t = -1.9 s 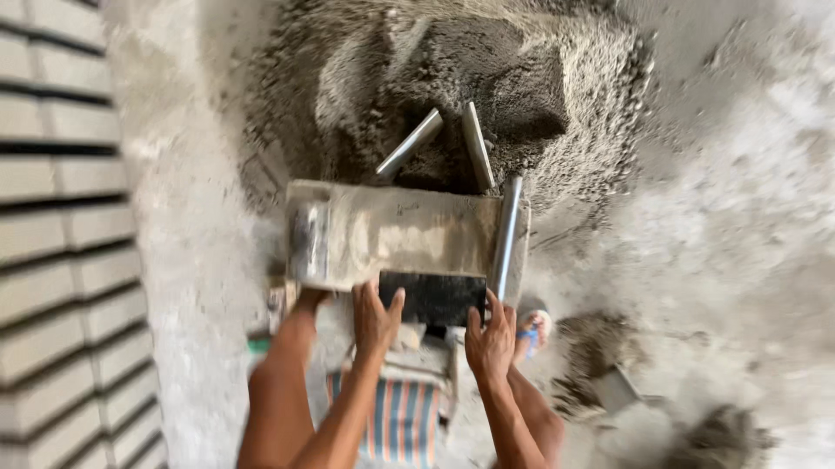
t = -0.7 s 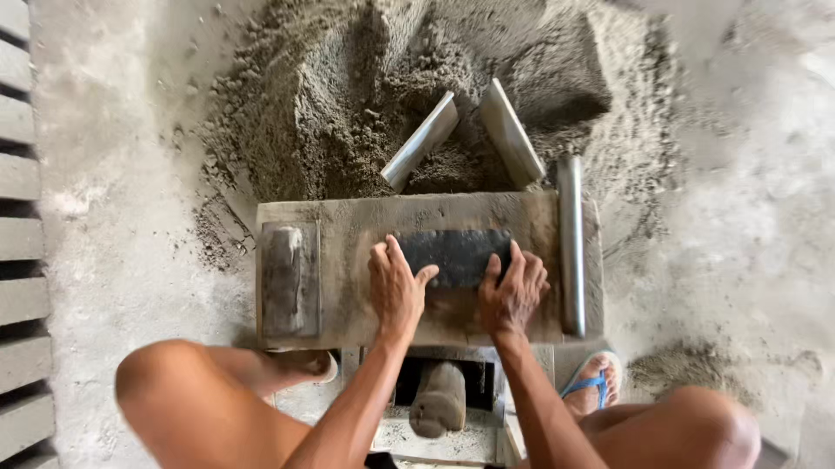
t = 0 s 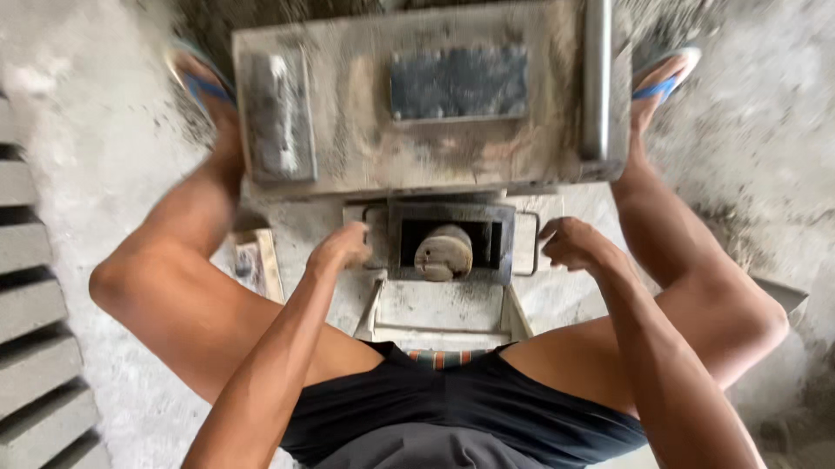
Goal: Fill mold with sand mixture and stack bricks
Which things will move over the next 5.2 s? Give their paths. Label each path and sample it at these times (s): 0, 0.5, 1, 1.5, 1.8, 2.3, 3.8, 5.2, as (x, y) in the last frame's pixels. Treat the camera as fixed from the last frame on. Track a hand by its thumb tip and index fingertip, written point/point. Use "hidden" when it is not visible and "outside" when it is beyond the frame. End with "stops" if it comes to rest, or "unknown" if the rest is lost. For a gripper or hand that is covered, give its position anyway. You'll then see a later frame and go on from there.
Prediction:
metal brick mold with handles: (450, 242) (457, 241) (456, 78) (460, 71) stops
left hand: (377, 248)/(373, 241) (365, 241)/(364, 248) (300, 67)/(324, 94) outside outside outside outside outside
right hand: (545, 256)/(544, 253) (555, 229)/(549, 238) (622, 35)/(597, 48) outside outside outside outside outside

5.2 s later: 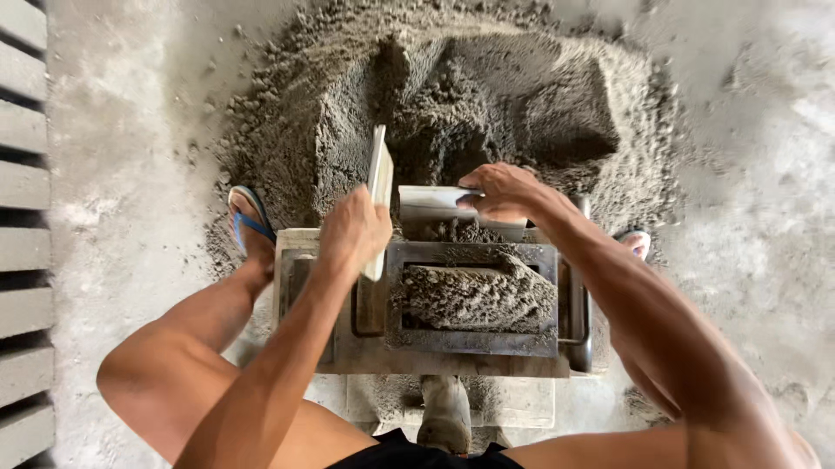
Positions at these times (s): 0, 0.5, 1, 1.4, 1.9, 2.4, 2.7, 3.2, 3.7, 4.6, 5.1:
metal scraper plate: (378, 195) (419, 260) (475, 268) (454, 247) (431, 278) (486, 306) (344, 285) (395, 184) (453, 187) stops
metal scraper plate: (457, 208) (476, 283) (505, 410) (511, 300) (509, 280) (485, 336) (611, 329) (584, 203) (515, 175) stops
left hand: (381, 223)/(372, 218) (417, 317)/(402, 294) (432, 294)/(451, 273) (414, 288)/(434, 264) (442, 331)/(421, 297) (444, 309)/(466, 292) (328, 325)/(323, 297) (380, 196)/(376, 183) (400, 200)/(397, 207) (159, 311)/(151, 294) (287, 398)/(261, 391)
right hand: (463, 209)/(473, 212) (523, 303)/(506, 300) (544, 379)/(531, 362) (551, 322)/(533, 301) (528, 304)/(518, 319) (551, 338)/(527, 320) (617, 361)/(625, 382) (573, 233)/(584, 249) (572, 211)/(569, 200) (301, 259)/(319, 264) (212, 407)/(221, 399)

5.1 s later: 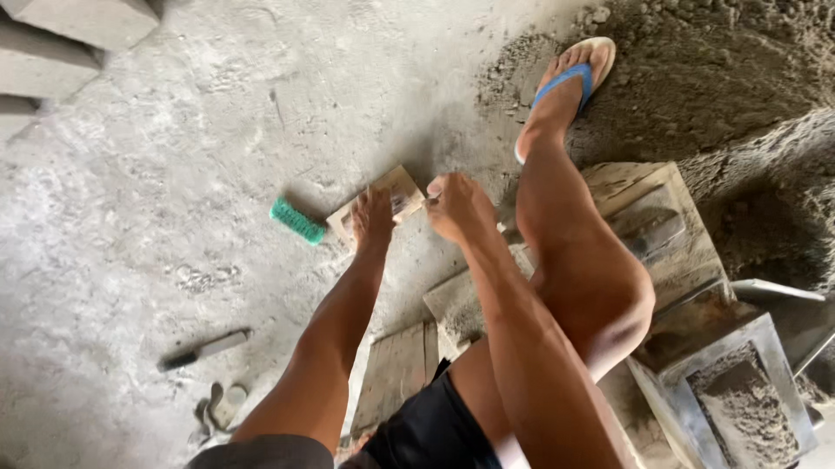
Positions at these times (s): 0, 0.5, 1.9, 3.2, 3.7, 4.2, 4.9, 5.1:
wooden tamper block with handle: (378, 207) outside outside (805, 459) (810, 460) outside outside outside
left hand: (396, 230)/(388, 201) (826, 179)/outside outside/(814, 461) (693, 409)/(772, 376) (691, 406)/(768, 372) (705, 421)/(778, 384) outside/(810, 420) (745, 467)/(795, 443)
right hand: (430, 206)/(431, 204) outside outside outside outside outside outside outside

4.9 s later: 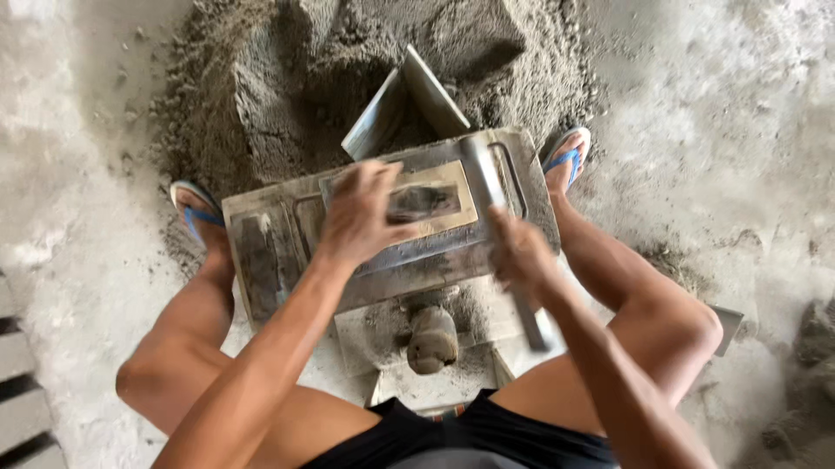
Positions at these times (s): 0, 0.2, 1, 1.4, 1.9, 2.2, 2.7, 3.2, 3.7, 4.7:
wooden tamper block with handle: (415, 205) (415, 208) (124, 280) (231, 372) stops
steel pipe: (508, 241) (516, 189) (490, 175) stops
wide gray metal scraper: (728, 328) (728, 328) (728, 328) (728, 328) (728, 328) (728, 328) (728, 328) (713, 395) (704, 432) (690, 369)
left hand: (426, 239)/(398, 177) (437, 231)/(420, 190) (131, 328)/(78, 299) (222, 393)/(190, 397) (257, 268)/(223, 235) (379, 217)/(354, 188) (334, 189)/(294, 190) (762, 273)/(748, 265) (789, 343)/(765, 333) (767, 312)/(743, 301)
right hand: (492, 213)/(484, 253) (509, 193)/(522, 219) (120, 348)/(65, 315) (223, 400)/(219, 386) (344, 268)/(330, 245) (403, 205)/(392, 173) (513, 180)/(515, 166) (736, 298)/(731, 303) (711, 445)/(721, 445) (670, 366)/(673, 369)

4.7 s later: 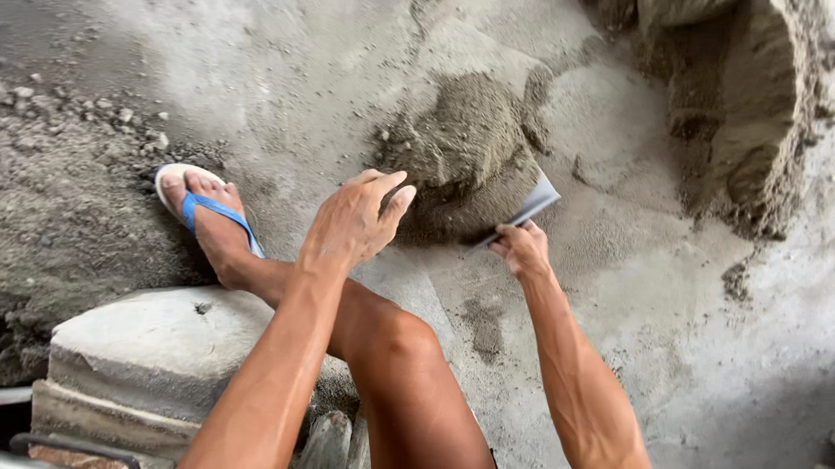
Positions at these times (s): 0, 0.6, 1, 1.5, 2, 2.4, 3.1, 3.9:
wide gray metal scraper: (515, 208) (83, 439) outside outside outside outside (460, 254) outside
left hand: (413, 193)/(408, 180) outside/(12, 407) outside outside outside outside (383, 211)/(395, 189) outside
right hand: (499, 228)/(509, 220) (302, 306)/(322, 290) outside outside (115, 462)/(129, 427) outside (458, 269)/(479, 264) outside

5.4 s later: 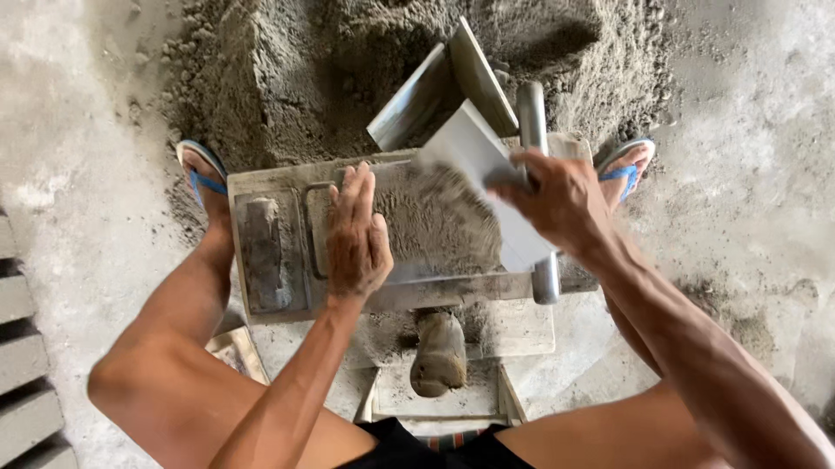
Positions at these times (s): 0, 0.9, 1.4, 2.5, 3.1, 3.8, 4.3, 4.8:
wide gray metal scraper: (485, 185) (440, 240) (504, 232) (372, 252) (505, 256) outside outside outside
left hand: (378, 222)/(374, 180) (237, 250)/(236, 199) (371, 226)/(371, 184) (306, 246)/(309, 198) (320, 254)/(330, 206) (781, 345)/(783, 327) (788, 321)/(782, 306) (362, 235)/(363, 216)
right hand: (508, 184)/(519, 166) (464, 220)/(494, 216) (513, 231)/(550, 228) (416, 231)/(455, 223) (514, 244)/(562, 224) outside outside (460, 281)/(455, 258)

